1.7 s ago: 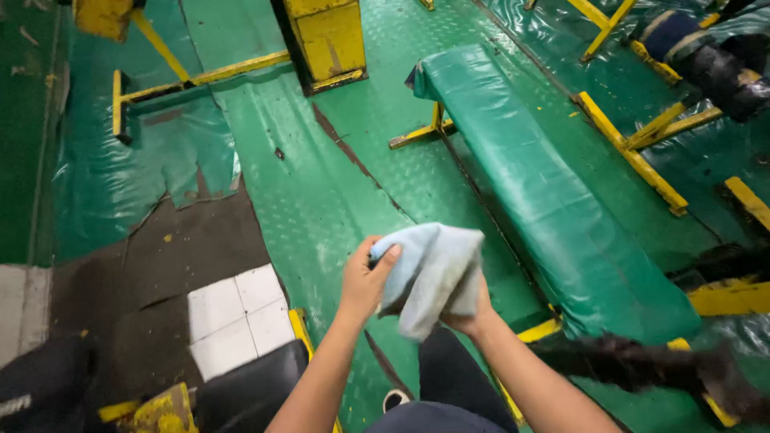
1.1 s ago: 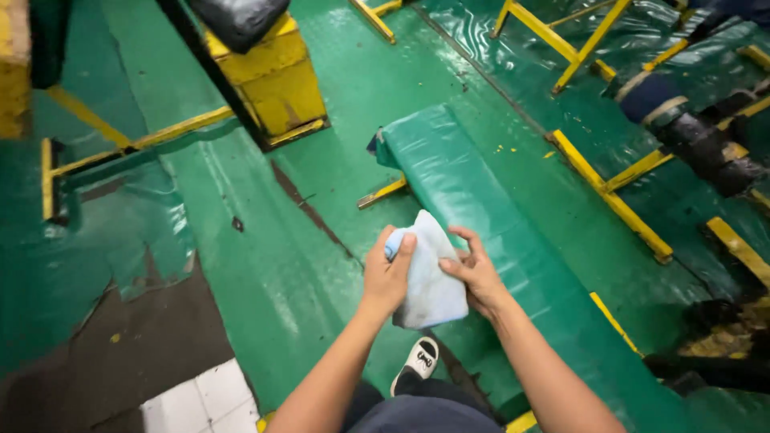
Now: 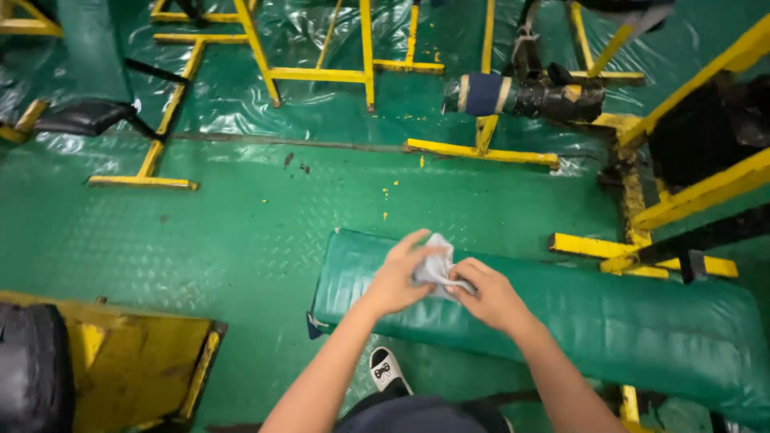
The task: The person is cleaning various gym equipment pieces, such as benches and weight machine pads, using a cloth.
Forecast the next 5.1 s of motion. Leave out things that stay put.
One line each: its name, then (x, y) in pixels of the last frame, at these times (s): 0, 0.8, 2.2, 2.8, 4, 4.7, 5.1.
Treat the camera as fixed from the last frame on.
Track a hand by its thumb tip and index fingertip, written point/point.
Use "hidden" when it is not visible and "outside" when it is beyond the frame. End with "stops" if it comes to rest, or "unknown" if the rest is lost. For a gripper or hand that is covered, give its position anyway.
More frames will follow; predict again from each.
light blue cleaning cloth: (438, 267) (423, 393) (267, 277) (259, 270) (284, 281) (291, 287) (297, 278)
left hand: (431, 290)/(441, 250) (403, 393)/(398, 374) (255, 235)/(259, 228) (242, 232)/(247, 232) (249, 282)/(268, 242) (258, 288)/(276, 246) (265, 276)/(280, 241)
right hand: (451, 290)/(454, 277) (443, 409)/(452, 388) (280, 272)/(322, 240) (276, 261)/(310, 237) (317, 266)/(325, 262) (323, 272)/(332, 266) (330, 266)/(337, 261)

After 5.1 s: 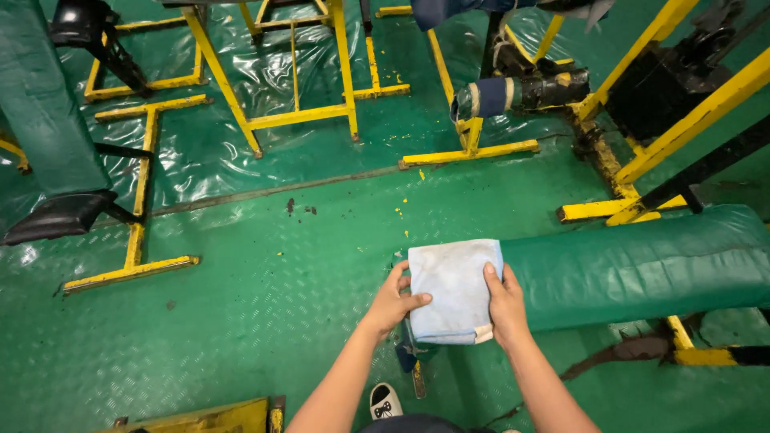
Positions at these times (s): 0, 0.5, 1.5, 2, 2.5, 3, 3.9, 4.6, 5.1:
light blue cleaning cloth: (454, 291) (473, 288) (528, 286) (473, 287) (515, 273) (442, 293) (485, 290) (583, 268) (604, 273)
left hand: (430, 298)/(415, 263) (451, 287)/(434, 255) (519, 317)/(499, 284) (436, 299)/(425, 285) (433, 293)/(420, 281) (430, 295)/(411, 286) (435, 298)/(428, 293) (508, 294)/(488, 273) (562, 266)/(545, 243)
right hand: (487, 267)/(481, 263) (506, 279)/(500, 265) (547, 272)/(544, 251) (451, 303)/(451, 272) (502, 284)/(498, 257) (432, 305)/(423, 285) (484, 300)/(478, 288) (574, 273)/(575, 256) (595, 276)/(596, 257)

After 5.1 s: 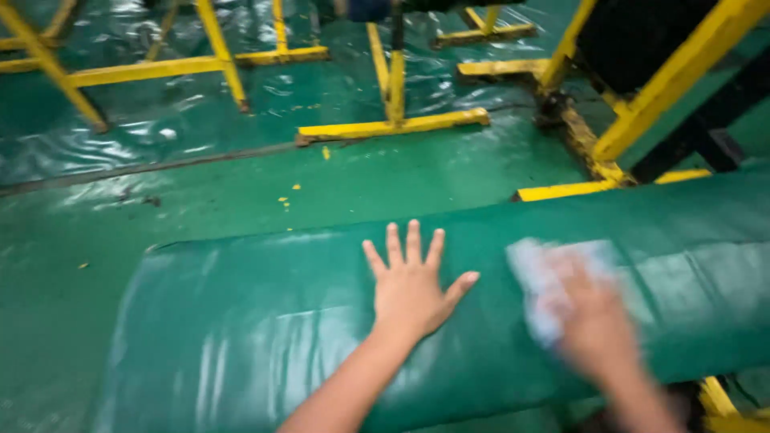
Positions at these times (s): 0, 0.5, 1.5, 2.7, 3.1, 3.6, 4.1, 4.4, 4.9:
light blue cleaning cloth: (563, 291) (533, 327) (141, 314) (269, 279) (395, 285) (681, 312) outside outside outside
left hand: (469, 276)/(437, 230) (452, 268)/(439, 232) (77, 404)/(39, 380) (164, 363)/(119, 339) (306, 344)/(287, 299) (592, 360)/(555, 287) (756, 259)/outside (762, 237)/(759, 190) (738, 256)/(733, 217)
right hand: (545, 299)/(545, 257) (508, 340)/(507, 296) (98, 351)/(85, 315) (229, 289)/(233, 251) (357, 289)/(374, 247) (645, 299)/(667, 265) outside outside (759, 228)/outside

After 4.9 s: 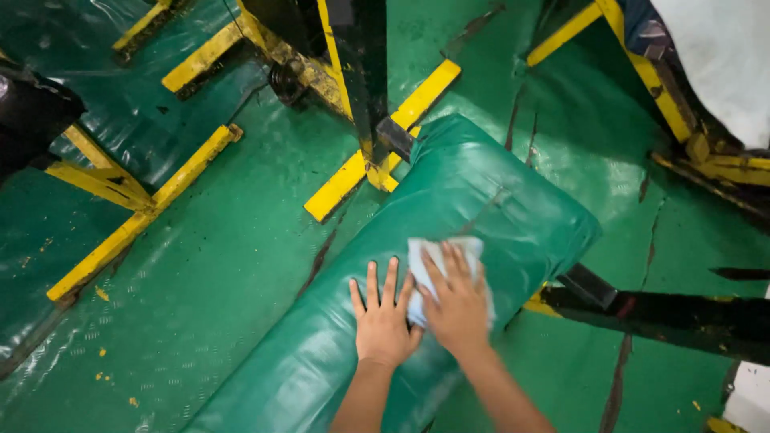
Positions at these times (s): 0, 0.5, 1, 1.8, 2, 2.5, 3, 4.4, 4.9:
light blue cleaning cloth: (448, 280) (443, 221) (456, 310) outside outside outside hidden outside outside
left hand: (420, 319)/(408, 275) (428, 310)/(409, 272) (418, 313)/(416, 278) outside outside unknown
right hand: (422, 288)/(426, 250) (423, 230)/(425, 193) (431, 317)/(441, 282) outside unknown

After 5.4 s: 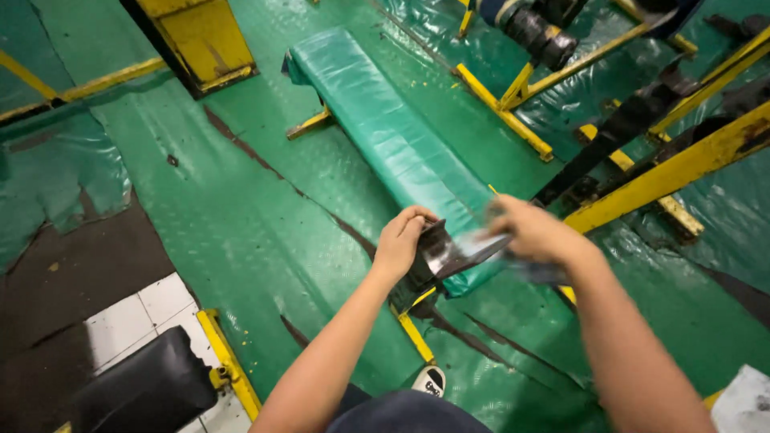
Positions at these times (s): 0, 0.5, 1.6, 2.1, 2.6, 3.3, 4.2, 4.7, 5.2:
light blue cleaning cloth: (511, 247) (471, 254) (477, 242) (466, 254) (426, 306) (457, 301) (422, 307) (335, 357) outside
left hand: (420, 219)/(432, 221) (437, 254)/(434, 211) (457, 281)/(422, 194) (436, 272)/(448, 220) (465, 267)/(453, 223) (413, 306)/(390, 252) (414, 339)/(402, 285) (316, 351)/(313, 331) outside
right hand: (513, 251)/(478, 239) (510, 227)/(475, 214) (475, 253)/(464, 237) (534, 215)/(510, 199) (452, 275)/(452, 261) (465, 309)/(466, 297) (419, 327)/(423, 301) (344, 359)/(340, 319) outside/(95, 411)

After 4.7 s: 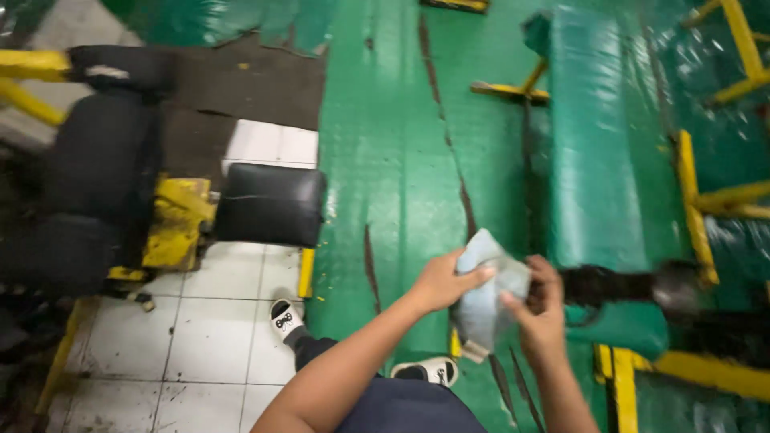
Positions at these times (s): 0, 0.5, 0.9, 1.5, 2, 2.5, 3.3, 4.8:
light blue cleaning cloth: (490, 292) (254, 210) (172, 149) (72, 117) (76, 162) (89, 157) (269, 193) (283, 251)
left hand: (490, 276)/(476, 258) (211, 194)/(215, 194) (115, 140)/(121, 146) (30, 153)/(21, 140) (26, 136)/(43, 138) (23, 104)/(30, 92) (244, 169)/(264, 171) (283, 215)/(317, 198)
right hand: (499, 300)/(515, 267) (279, 197)/(288, 187) (199, 145)/(215, 117) (58, 175)/(46, 124) (109, 183)/(63, 155) (107, 188)/(67, 158) (303, 183)/(300, 186) (300, 263)/(292, 256)

